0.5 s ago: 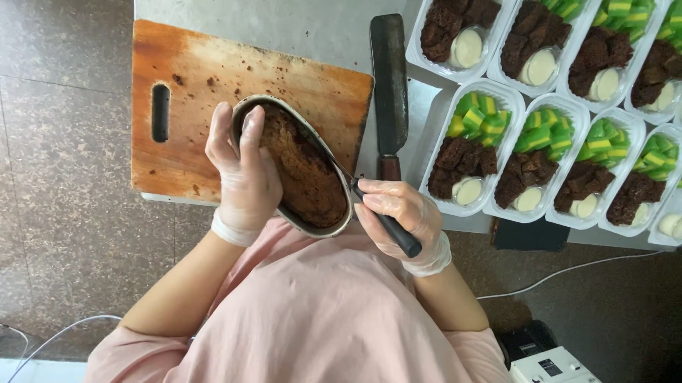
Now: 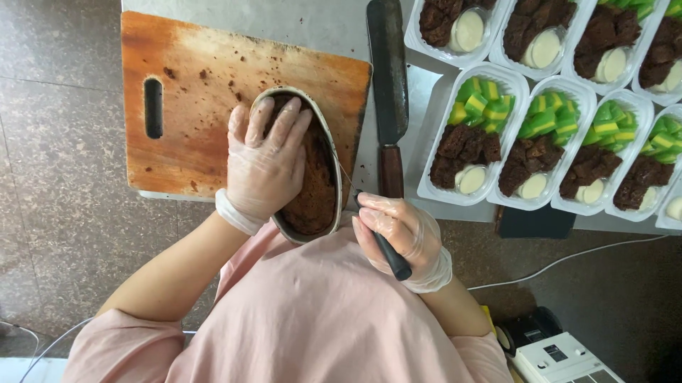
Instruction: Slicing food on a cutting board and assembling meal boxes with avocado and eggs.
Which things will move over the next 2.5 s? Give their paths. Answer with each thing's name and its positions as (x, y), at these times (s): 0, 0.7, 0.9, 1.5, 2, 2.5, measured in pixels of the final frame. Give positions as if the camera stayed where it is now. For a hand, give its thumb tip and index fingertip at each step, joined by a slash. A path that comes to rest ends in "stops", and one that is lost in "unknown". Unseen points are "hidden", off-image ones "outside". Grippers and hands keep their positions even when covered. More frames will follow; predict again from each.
small black-handled knife: (368, 221) (341, 187) (346, 181) (350, 181) (339, 156) (357, 111)
left hand: (298, 147)/(309, 115) (309, 150)/(308, 123) (310, 151)/(309, 125) (303, 145)/(302, 128) stops
right hand: (355, 216)/(366, 215) (332, 190)/(338, 185) (338, 183)/(346, 182) (345, 178)/(354, 181) (331, 157)/(337, 154) (347, 114)/(352, 108)

